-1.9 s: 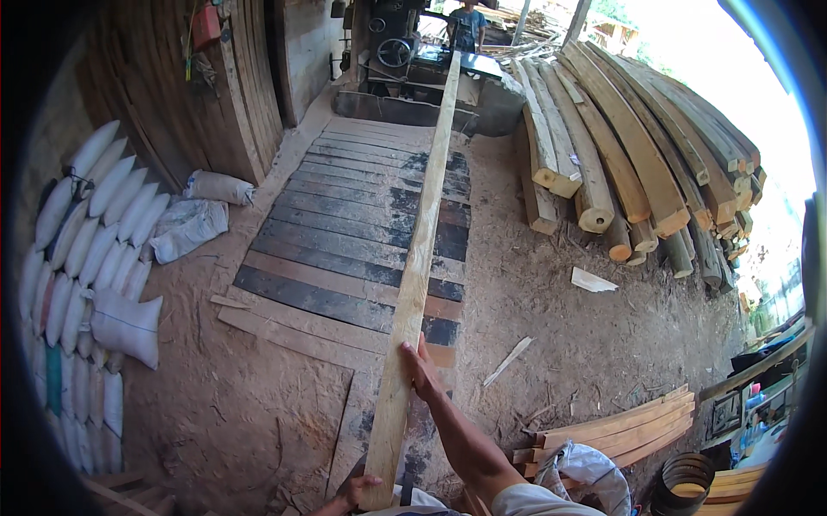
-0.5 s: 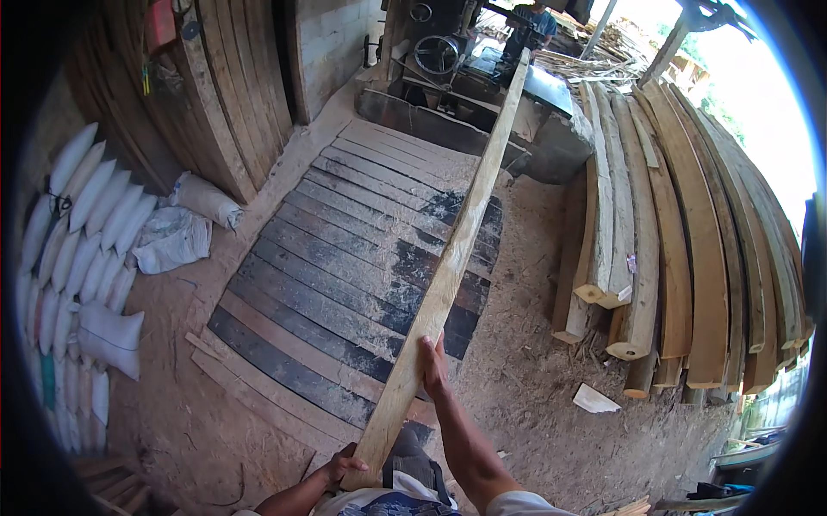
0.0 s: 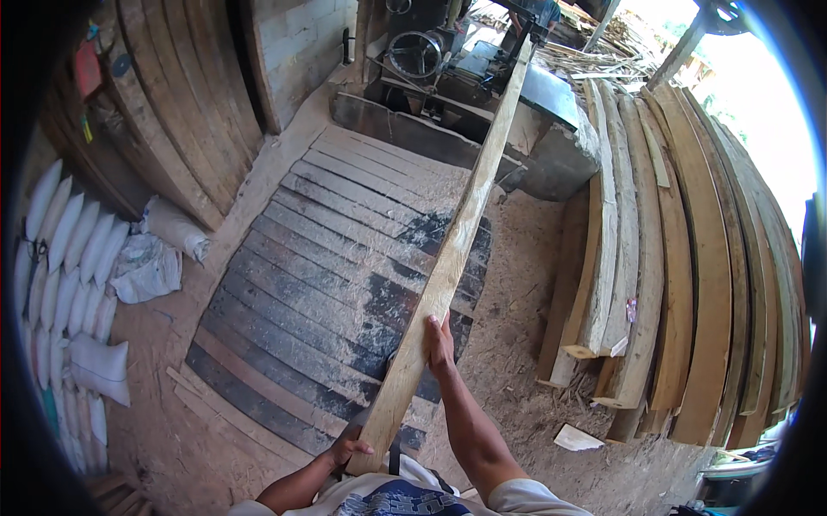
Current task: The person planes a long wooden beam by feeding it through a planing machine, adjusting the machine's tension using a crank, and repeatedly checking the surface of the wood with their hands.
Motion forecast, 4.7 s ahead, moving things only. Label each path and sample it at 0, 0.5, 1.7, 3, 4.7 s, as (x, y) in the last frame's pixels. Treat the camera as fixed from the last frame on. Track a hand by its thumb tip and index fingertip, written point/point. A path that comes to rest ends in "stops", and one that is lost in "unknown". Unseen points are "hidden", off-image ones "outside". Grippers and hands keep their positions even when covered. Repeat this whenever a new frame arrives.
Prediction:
long pale wooden beam: (456, 252) (489, 161) (514, 82) (529, 55) (552, 138)
small metal adjustment crank: (485, 81) (485, 81) (485, 81) (481, 97) (481, 107)
left hand: (369, 453)/(379, 437) (424, 333)/(428, 323) (502, 123)/(504, 135) (472, 95)/(470, 99) (475, 99)/(472, 106)
right hand: (433, 320)/(442, 309) (473, 216)/(477, 216) (504, 144)/(505, 144) (523, 181)/(518, 188) (544, 281)/(563, 282)

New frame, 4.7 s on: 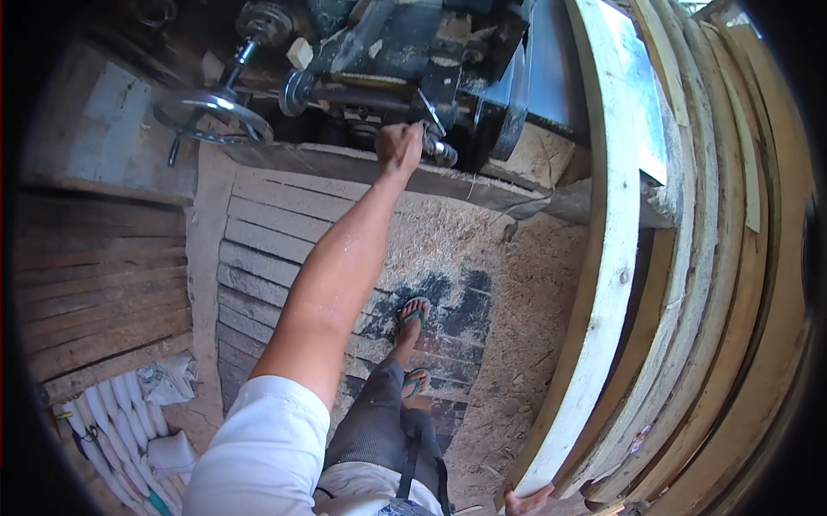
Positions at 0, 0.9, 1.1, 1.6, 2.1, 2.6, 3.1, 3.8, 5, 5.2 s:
long pale wooden beam: (612, 245) (620, 251) (603, 313) (516, 367) (456, 513) outside outside outside outside outside
left hand: (417, 124)/(414, 136) (461, 137)/(440, 112) (499, 387)/(481, 374) (422, 484)/(428, 468) outside outside outside outside outside outside
right hand: (510, 491)/(542, 478) (517, 472)/(538, 455) (528, 456)/(536, 433) (439, 469)/(450, 448) outside outside outside outside outside outside

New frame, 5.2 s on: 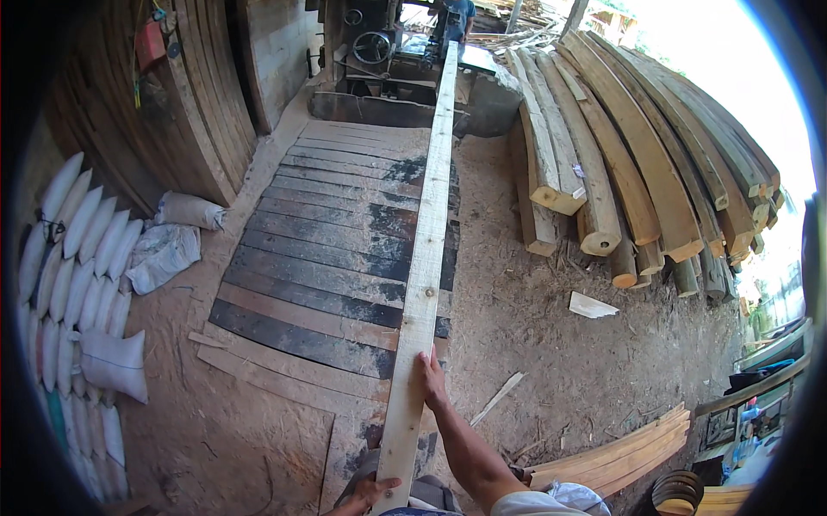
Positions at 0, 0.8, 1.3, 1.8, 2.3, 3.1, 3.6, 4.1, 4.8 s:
long pale wooden beam: (428, 252) (438, 153) (447, 111) (449, 88) (448, 67) (451, 51) stops
left hand: (398, 481)/(395, 478) (416, 361)/(411, 367) (430, 269)/(429, 279) (439, 199)/(437, 210) (448, 147)/(444, 160) (452, 97)/(450, 107) (454, 74)/(451, 85) (432, 84)/(427, 91) (419, 83)/(418, 88)
right hand: (424, 353)/(428, 344) (437, 242)/(441, 243) (445, 182)/(449, 187) (450, 140)/(454, 146) (455, 104)/(455, 110) (457, 80)/(458, 85) (456, 82)/(456, 84) (455, 65)/(454, 69) (459, 70)/(461, 67)

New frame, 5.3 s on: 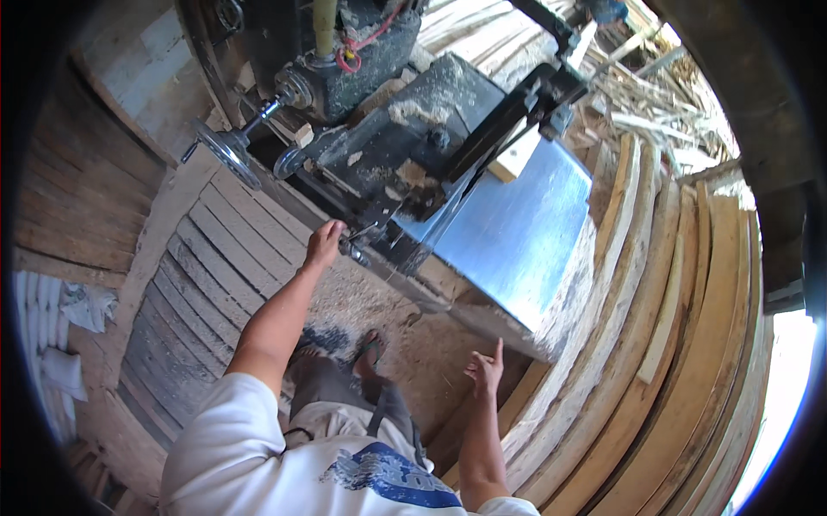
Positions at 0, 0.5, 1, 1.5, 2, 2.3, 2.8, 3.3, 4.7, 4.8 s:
long pale wooden beam: (517, 152) (517, 152) (444, 296) (388, 410) (314, 467) (279, 505) outside outside outside outside
left hand: (338, 221)/(340, 226) (340, 226)/(338, 238) (381, 241)/(375, 220) (299, 476)/(297, 464) (248, 512)/(254, 497) outside outside outside outside outside
right hand: (474, 355)/(500, 340) (428, 356)/(460, 352) (350, 427)/(386, 419) (312, 509)/(331, 501) outside/(271, 507) outside outside outside outside outside

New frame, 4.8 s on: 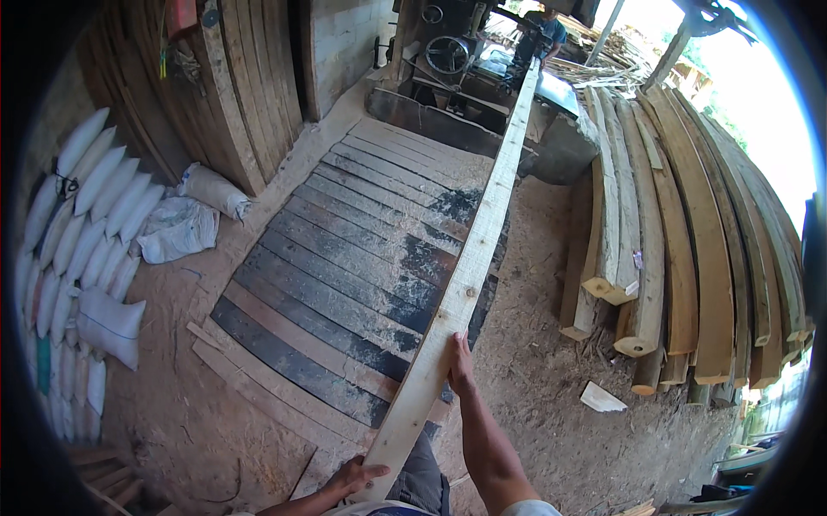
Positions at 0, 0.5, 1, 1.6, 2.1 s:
long pale wooden beam: (478, 252) (508, 167) (520, 128) (527, 102) (531, 89)
left hand: (388, 472)/(377, 467) (447, 338)/(433, 346) (488, 235)/(479, 244) (519, 136)/(512, 147) (526, 96)/(519, 105)
right hand: (458, 336)/(462, 329) (500, 221)/(498, 222) (519, 159)/(516, 167) (525, 149)/(524, 150) (530, 115)/(530, 118)

